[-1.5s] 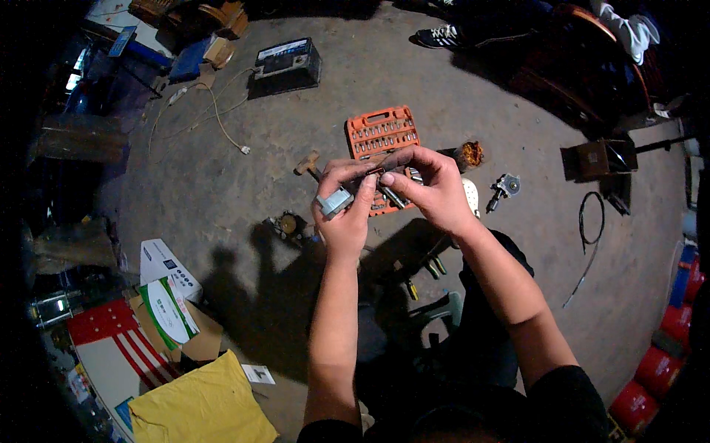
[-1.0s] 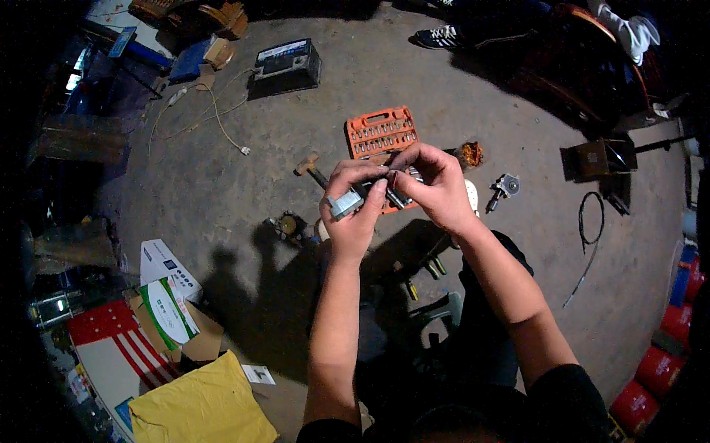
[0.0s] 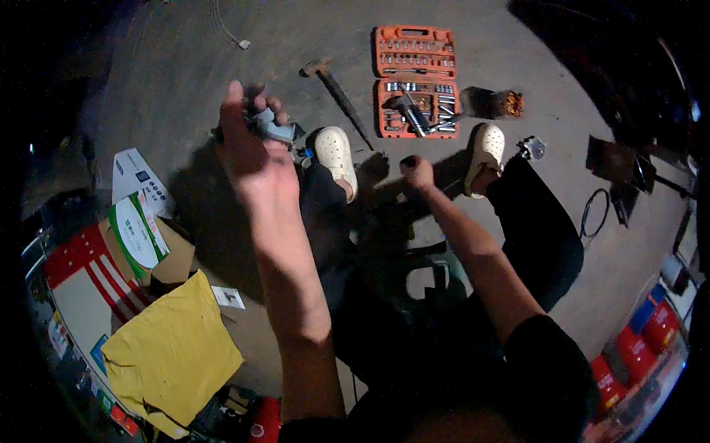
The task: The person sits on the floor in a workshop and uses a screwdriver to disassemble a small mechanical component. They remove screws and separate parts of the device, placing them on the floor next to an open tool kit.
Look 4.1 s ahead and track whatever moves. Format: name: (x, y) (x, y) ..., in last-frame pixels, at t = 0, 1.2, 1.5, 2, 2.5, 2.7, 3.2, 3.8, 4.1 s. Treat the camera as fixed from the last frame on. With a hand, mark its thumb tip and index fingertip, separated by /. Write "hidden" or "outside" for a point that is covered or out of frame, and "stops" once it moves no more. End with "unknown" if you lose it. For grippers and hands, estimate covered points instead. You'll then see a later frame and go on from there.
gray metal bracket assembly: (270, 125) (386, 87) (409, 92) (405, 91) (410, 101) (402, 102) (396, 100) (391, 100) (389, 101)
left hand: (226, 94)/(250, 91) (404, 84)/(385, 62) (431, 83)/(420, 70) (454, 73)/(445, 75) (458, 75)/(450, 76) (449, 76)/(438, 76) (440, 74)/(427, 68) (435, 79)/(426, 73) (428, 80)/(421, 76)
right hand: (402, 166)/(405, 163) (423, 66)/(423, 58) (452, 72)/(447, 63) (465, 77)/(467, 77) (487, 81)/(479, 77) (491, 82)/(488, 83) (496, 80)/(497, 84) (479, 84)/(482, 74) (466, 95)/(480, 90)

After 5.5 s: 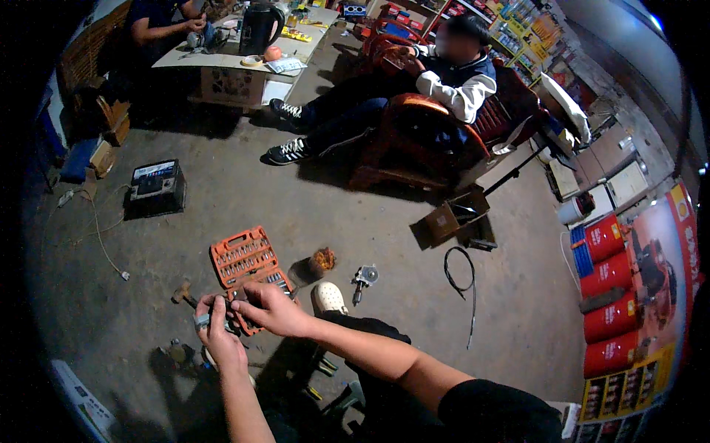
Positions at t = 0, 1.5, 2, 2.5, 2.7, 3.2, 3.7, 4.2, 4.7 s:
gray metal bracket assembly: (209, 317) (209, 315) (205, 316) (205, 317) (205, 315) (189, 318) (200, 318) (203, 322) (214, 312)
left hand: (216, 299)/(213, 296) (218, 300)/(220, 295) (220, 296)/(217, 292) (219, 296)/(217, 293) (219, 295)/(217, 293) (202, 293)/(200, 291) (211, 293)/(210, 294) (193, 296)/(198, 292) (215, 292)/(215, 289)
right hand: (236, 306)/(243, 306) (236, 305)/(235, 300) (238, 300)/(242, 291) (238, 300)/(242, 291) (240, 298)/(244, 290) (246, 300)/(249, 285) (241, 301)/(245, 295) (253, 336)/(261, 324) (239, 300)/(238, 290)

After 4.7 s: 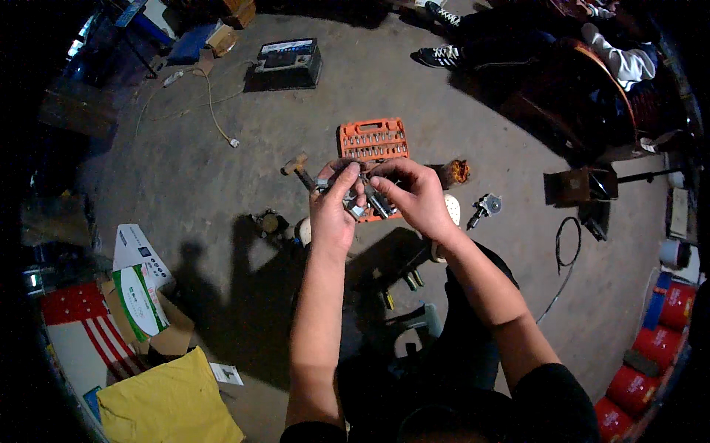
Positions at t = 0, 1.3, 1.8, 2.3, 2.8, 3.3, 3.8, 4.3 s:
gray metal bracket assembly: (341, 188) (336, 194) (352, 189) (364, 188) (353, 190) (344, 183) (340, 185) (344, 192)
left hand: (351, 166)/(351, 163) (358, 180)/(356, 171) (367, 184)/(363, 170) (364, 179)/(375, 170) (377, 177)/(376, 166) (368, 170)/(365, 164) (369, 173)/(369, 170) (374, 174)/(371, 165)
right hand: (376, 182)/(377, 172) (370, 176)/(369, 162) (392, 183)/(392, 164) (396, 180)/(403, 166) (394, 161)/(387, 168) (387, 175)/(394, 153) (391, 174)/(396, 163) (390, 175)/(387, 183)

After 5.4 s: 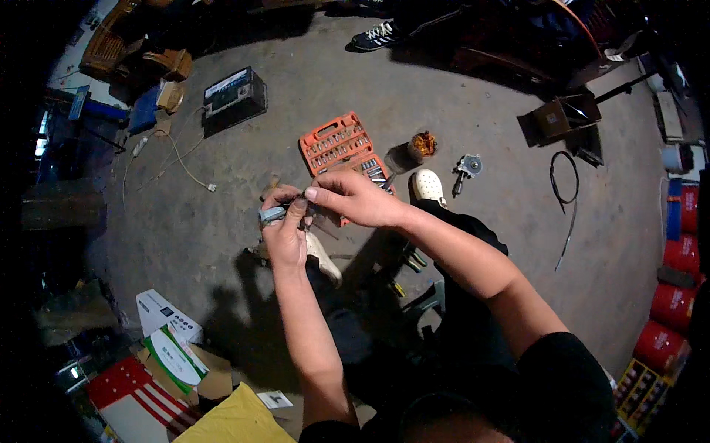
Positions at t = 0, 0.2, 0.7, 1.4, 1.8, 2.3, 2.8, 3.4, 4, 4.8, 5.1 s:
gray metal bracket assembly: (278, 212) (280, 211) (288, 221) (288, 212) (290, 209) (286, 208) (290, 204) (297, 202) (300, 205) (343, 202) (312, 200)
left hand: (300, 199)/(294, 197) (297, 195)/(293, 191) (299, 226)/(309, 226) (290, 187)/(292, 185) (297, 187)/(296, 185) (299, 188)/(297, 187) (307, 182)/(306, 188) (317, 184)/(316, 191) (319, 189)/(318, 194) (360, 192)/(349, 192) (325, 194)/(312, 198)
right hand: (309, 196)/(314, 207) (311, 190)/(310, 202) (322, 231)/(323, 230) (315, 188)/(324, 181) (313, 189)/(323, 191) (314, 194)/(320, 190) (322, 192)/(323, 176) (327, 196)/(327, 179) (332, 200)/(335, 186) (407, 212)/(408, 199) (431, 197)/(433, 188)

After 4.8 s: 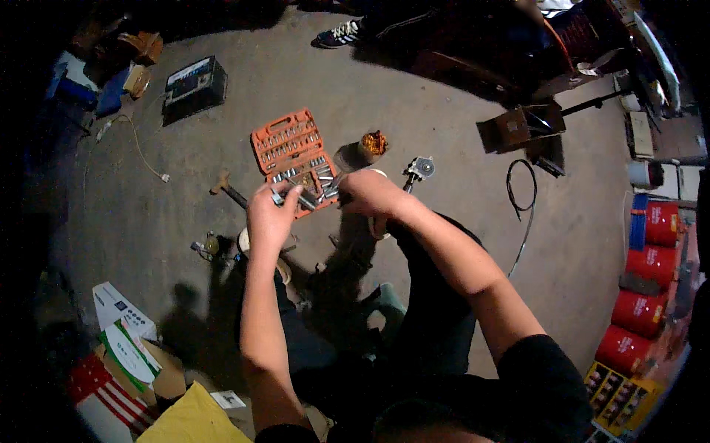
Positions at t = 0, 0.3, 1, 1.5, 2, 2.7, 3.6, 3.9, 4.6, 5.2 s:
gray metal bracket assembly: (280, 197) (252, 194) (229, 201) (244, 211) (290, 203) (281, 177) (288, 147) (284, 149) stops
left hand: (297, 188)/(287, 187) (264, 188)/(252, 192) (240, 196)/(228, 202) (253, 212)/(241, 213) (300, 207)/(287, 198) (273, 170)/(283, 173) (288, 157)/(280, 132) (288, 159)/(275, 131) (287, 160)/(271, 133) (285, 160)/(268, 132)
right hand: (347, 210)/(349, 198) (377, 197)/(380, 188) (390, 146)/(395, 143) (314, 179)/(317, 170) outside (278, 183)/(284, 160) (319, 139)/(316, 127) stops

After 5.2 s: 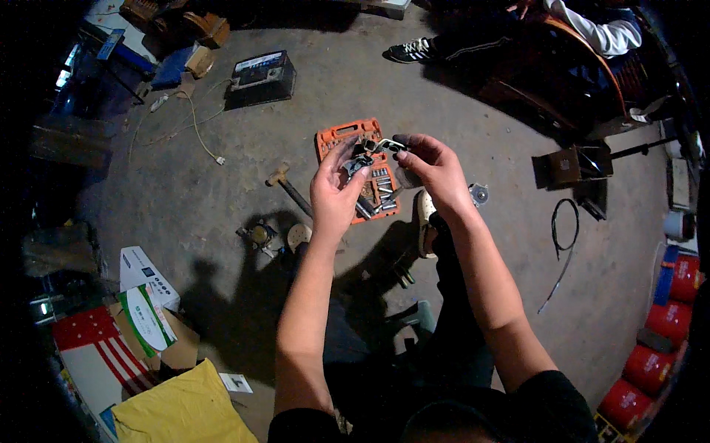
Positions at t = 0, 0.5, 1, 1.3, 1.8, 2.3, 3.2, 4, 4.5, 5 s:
gray metal bracket assembly: (365, 154) (363, 150) (357, 157) (357, 150) (360, 152) (362, 149) hidden hidden (379, 314) (379, 324)
left hand: (366, 169)/(353, 139) (360, 163)/(353, 140) (351, 161)/(344, 143) (346, 159)/(344, 147) (343, 161)/(340, 147) (345, 161)/(338, 144) (410, 251)/(406, 246) (385, 290)/(383, 281) (371, 330)/(368, 316) (372, 341)/(366, 324)
right hand: (402, 154)/(399, 142) (399, 153)/(396, 151) (396, 149)/(392, 173) (396, 146)/(383, 167) (394, 147)/(394, 173) (391, 147)/(381, 166) (657, 136)/(547, 50) (307, 380)/(314, 360) (383, 322)/(387, 300) (384, 328)/(378, 323)

